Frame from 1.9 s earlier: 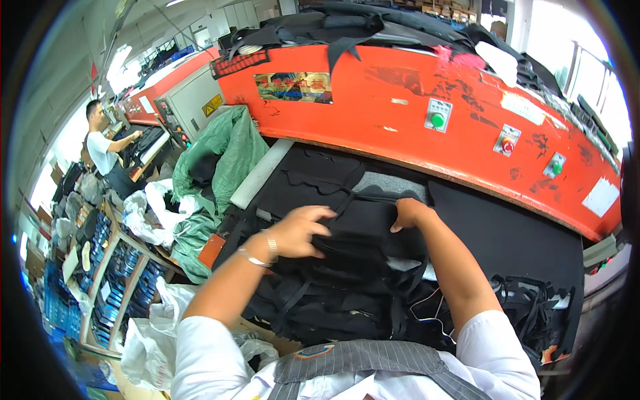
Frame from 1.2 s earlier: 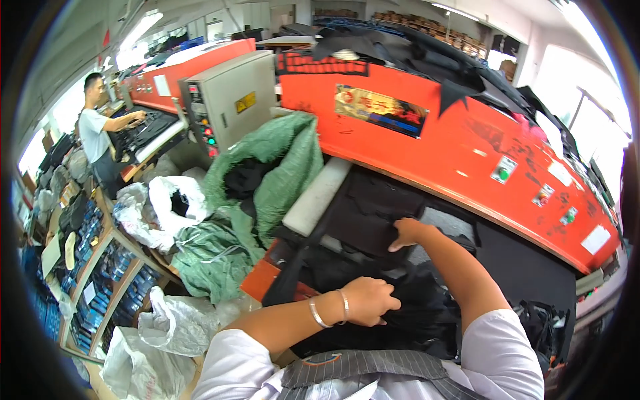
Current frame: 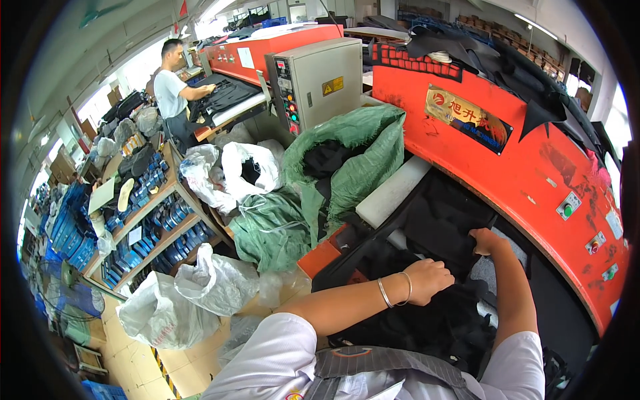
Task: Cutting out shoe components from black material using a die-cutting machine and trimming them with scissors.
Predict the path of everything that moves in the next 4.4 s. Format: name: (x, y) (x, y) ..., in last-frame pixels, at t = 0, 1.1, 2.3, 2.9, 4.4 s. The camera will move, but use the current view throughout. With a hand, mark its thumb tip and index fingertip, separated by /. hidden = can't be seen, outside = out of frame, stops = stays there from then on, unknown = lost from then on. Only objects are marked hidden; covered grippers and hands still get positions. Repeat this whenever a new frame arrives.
stack of cut black fabric pieces: (440, 310) (408, 263) (415, 254) (427, 287) outside
wavy-edged black fabric cutout: (460, 203) (443, 207) (463, 212) (447, 212) hidden
left hand: (426, 295)/(443, 286) (405, 298)/(421, 284) (417, 291)/(426, 280) (419, 292)/(425, 282) outside
right hand: (475, 256)/(470, 236) (471, 205)/(476, 211) (488, 221)/(502, 215) (453, 228)/(461, 214) outside

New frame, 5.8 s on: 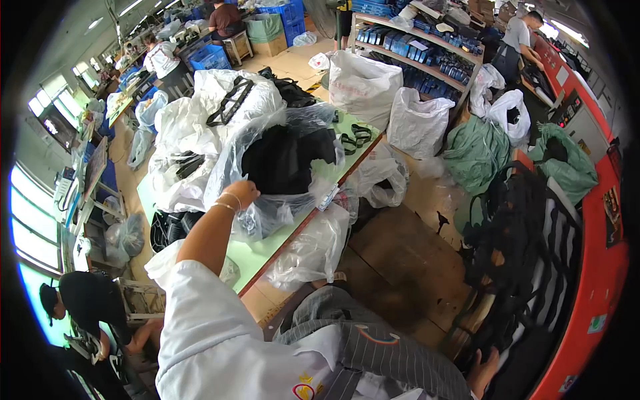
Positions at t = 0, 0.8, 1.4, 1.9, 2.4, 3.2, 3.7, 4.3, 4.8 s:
clear plastic bag: (275, 180) (258, 178) (266, 155) (292, 167) (292, 167) (292, 167) hidden hidden hidden
metal cutting die: hidden (334, 194) (239, 185) (240, 202) (237, 204) hidden hidden hidden hidden
wavy metal cutting die with white lettering: hidden hidden hidden (307, 103) (304, 121) (465, 192) outside outside outside
left hand: (256, 192)/(250, 192) (197, 188)/(196, 193) (222, 211)/(216, 197) (252, 200)/(239, 191) (251, 204)/(237, 197) (260, 186)/(250, 177) (364, 157)/(355, 133) (479, 356)/(501, 346) (521, 341)/(527, 335)
right hand: (482, 353)/(497, 347) (336, 233)/(348, 222) (232, 201)/(234, 196) (275, 155)/(269, 147) (308, 143)/(311, 144) (485, 218)/(471, 221) outside outside outside

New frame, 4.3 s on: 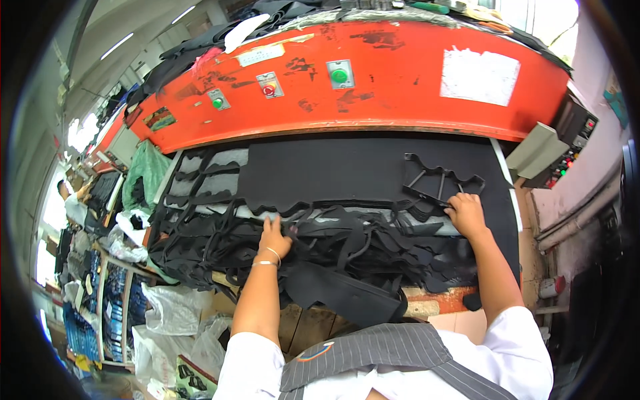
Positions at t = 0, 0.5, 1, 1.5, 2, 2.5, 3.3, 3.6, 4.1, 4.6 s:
wavy metal cutting die with white lettering: (440, 185) (443, 180) (281, 175) (260, 153) (278, 180) (281, 177) (287, 171) (279, 155) hidden hidden
sliding tray covered with black fabric sheet: (325, 205) (325, 205) (325, 205) (325, 205) (325, 205) (325, 205) (290, 202) (243, 141) (243, 141) (282, 169)
left hand: (291, 236)/(276, 215) (254, 204)/(251, 196) (265, 201)/(257, 187) (262, 199)/(259, 189) (259, 199)/(257, 189) (262, 198)/(258, 188) (261, 190)/(261, 185) (246, 149)/(244, 144) (257, 156)/(250, 164) (272, 195)/(269, 201)
right hand: (447, 210)/(452, 206) (455, 208)/(463, 204) (298, 198)/(302, 192) (273, 167)/(281, 168) (298, 204)/(308, 180) (304, 200)/(316, 194) (311, 193)/(317, 180) (354, 105)/(366, 92) (319, 124)/(318, 107) (312, 187)/(331, 195)

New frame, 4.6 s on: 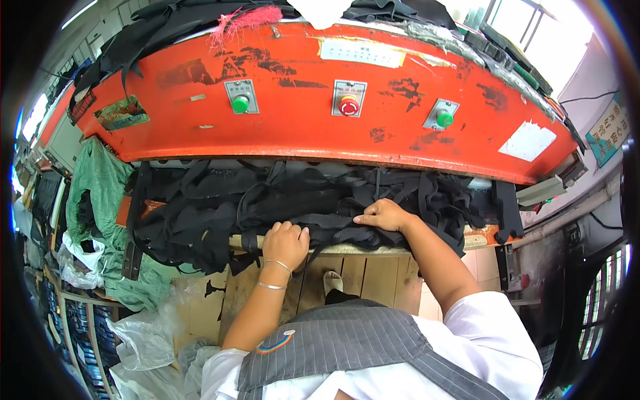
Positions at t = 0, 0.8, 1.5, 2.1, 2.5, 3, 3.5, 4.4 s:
wavy metal cutting die with white lettering: hidden (318, 225) (324, 226) (326, 186) (318, 182) (323, 179) (320, 162) hidden
sliding tray covered with black fabric sheet: (320, 200) (312, 254) (312, 254) (312, 254) (312, 254) (317, 243) (327, 207) (321, 212)
left hand: (305, 231)/(298, 237) (282, 246)/(279, 241) (299, 232)/(295, 227) (297, 232)/(293, 220) (281, 200)/(276, 193) (281, 198)/(279, 192) (254, 103)/(255, 106) (320, 287)/(306, 289)
right hand: (356, 221)/(371, 226) (339, 245)/(341, 237) (353, 264)/(354, 252) (339, 214)/(344, 201) (339, 206)/(338, 188) (362, 203)/(364, 190) (475, 100)/(495, 96) (334, 308)/(339, 286)

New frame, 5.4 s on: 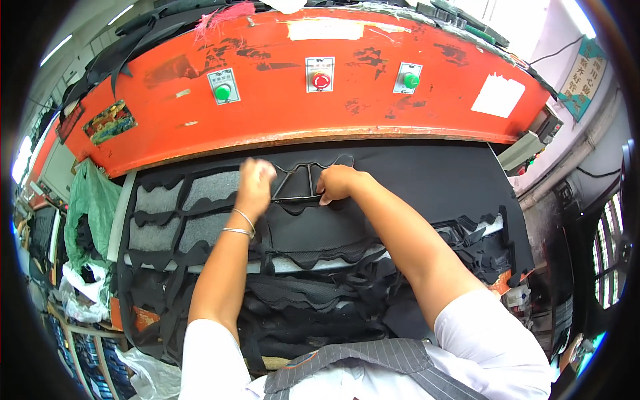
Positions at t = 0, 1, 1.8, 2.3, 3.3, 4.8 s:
wavy metal cutting die with white lettering: (308, 181) (298, 165) (428, 171) (416, 174) (415, 166) (415, 166)
sliding tray covered with black fabric sheet: (325, 240) (325, 240) (325, 240) (325, 240) (325, 240) (363, 218)
left hand: (271, 170)/(271, 173) (285, 176)/(282, 176) (374, 217)/(365, 201) (371, 221)/(357, 202) (295, 157)/(271, 145) (402, 272)/(380, 276)
right hand: (324, 202)/(320, 192) (306, 195)/(316, 179) (414, 149)/(406, 151) (441, 194)/(443, 188) (444, 175)/(446, 144) (447, 249)/(442, 243)

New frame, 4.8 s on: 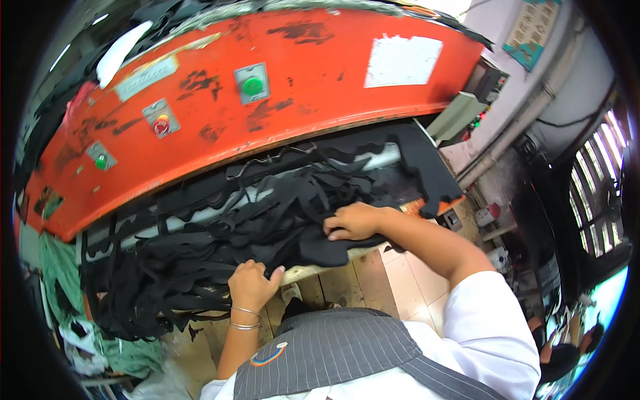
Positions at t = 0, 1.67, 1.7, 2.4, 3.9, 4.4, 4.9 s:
wavy metal cutting die with white lettering: (270, 162) (269, 167) (270, 166) (275, 171) (266, 165) (276, 184) (264, 184)
sliding tray covered with black fabric sheet: (265, 210) (253, 241) (253, 241) (253, 241) (266, 231) (265, 246) (265, 246)
left hand: (282, 272)/(262, 277) (238, 215)/(228, 204) (229, 209)/(219, 200) (194, 191)/(183, 186) (313, 321)/(294, 320) (248, 222)/(240, 217) (249, 221)/(242, 218)
right hand: (333, 240)/(330, 233) (307, 181)/(304, 151) (312, 181)/(313, 147) (323, 158)/(333, 138) (361, 272)/(354, 260) (319, 191)/(319, 184) (296, 179)/(296, 166)

